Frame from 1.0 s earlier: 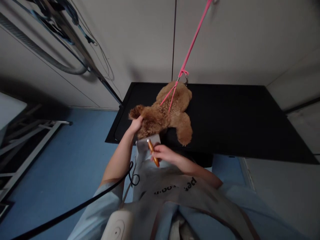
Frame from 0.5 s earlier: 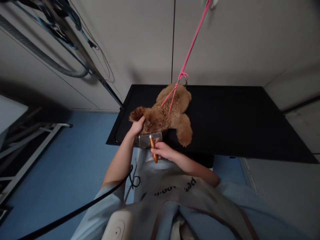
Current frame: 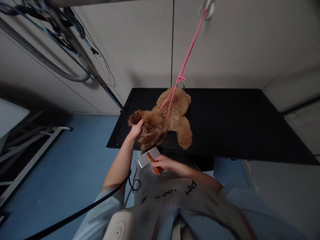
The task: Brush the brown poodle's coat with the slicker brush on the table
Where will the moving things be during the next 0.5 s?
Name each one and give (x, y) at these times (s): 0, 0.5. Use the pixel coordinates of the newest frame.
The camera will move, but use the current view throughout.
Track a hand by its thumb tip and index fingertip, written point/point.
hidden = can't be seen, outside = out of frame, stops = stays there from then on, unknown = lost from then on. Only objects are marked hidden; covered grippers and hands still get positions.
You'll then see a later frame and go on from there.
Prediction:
slicker brush with orange handle: (151, 159) (151, 142)
right hand: (149, 160)/(151, 163) (150, 153)/(151, 154)

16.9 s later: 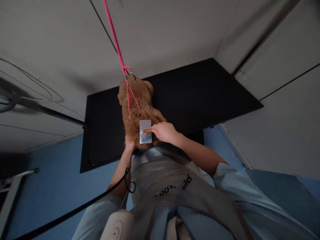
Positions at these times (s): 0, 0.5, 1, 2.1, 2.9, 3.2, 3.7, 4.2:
slicker brush with orange handle: (147, 131) (159, 130) (173, 129) (153, 132) (153, 132) (171, 133) (161, 123) (157, 122)
left hand: (139, 133)/(135, 128) (140, 133)/(137, 130) (135, 132)/(138, 136) (140, 133)/(140, 134) (141, 132)/(138, 139) (142, 133)/(140, 138) (145, 135)/(144, 134) (144, 137)/(142, 137)
right hand: (158, 128)/(157, 130) (165, 128)/(166, 131) (175, 128)/(177, 132) (160, 133)/(159, 135) (163, 133)/(161, 134) (175, 133)/(174, 136) (169, 120)/(171, 124) (166, 117)/(169, 120)

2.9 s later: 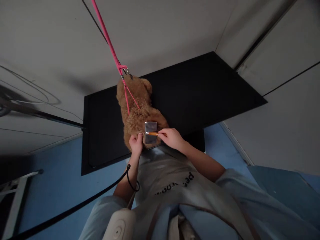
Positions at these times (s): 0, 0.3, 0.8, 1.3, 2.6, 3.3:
slicker brush with orange handle: (153, 133) (171, 134) (160, 124) (156, 123) (160, 107) (150, 116)
left hand: (140, 134)/(138, 141) (141, 134)/(139, 140) (144, 136)/(144, 136) (143, 139)/(141, 139) (131, 130)/(130, 127) (134, 127)/(133, 124)
right hand: (162, 135)/(160, 135) (175, 134)/(174, 137) (169, 121)/(171, 125) (165, 118)/(168, 121) (159, 108)/(158, 108) (152, 108)/(153, 107)

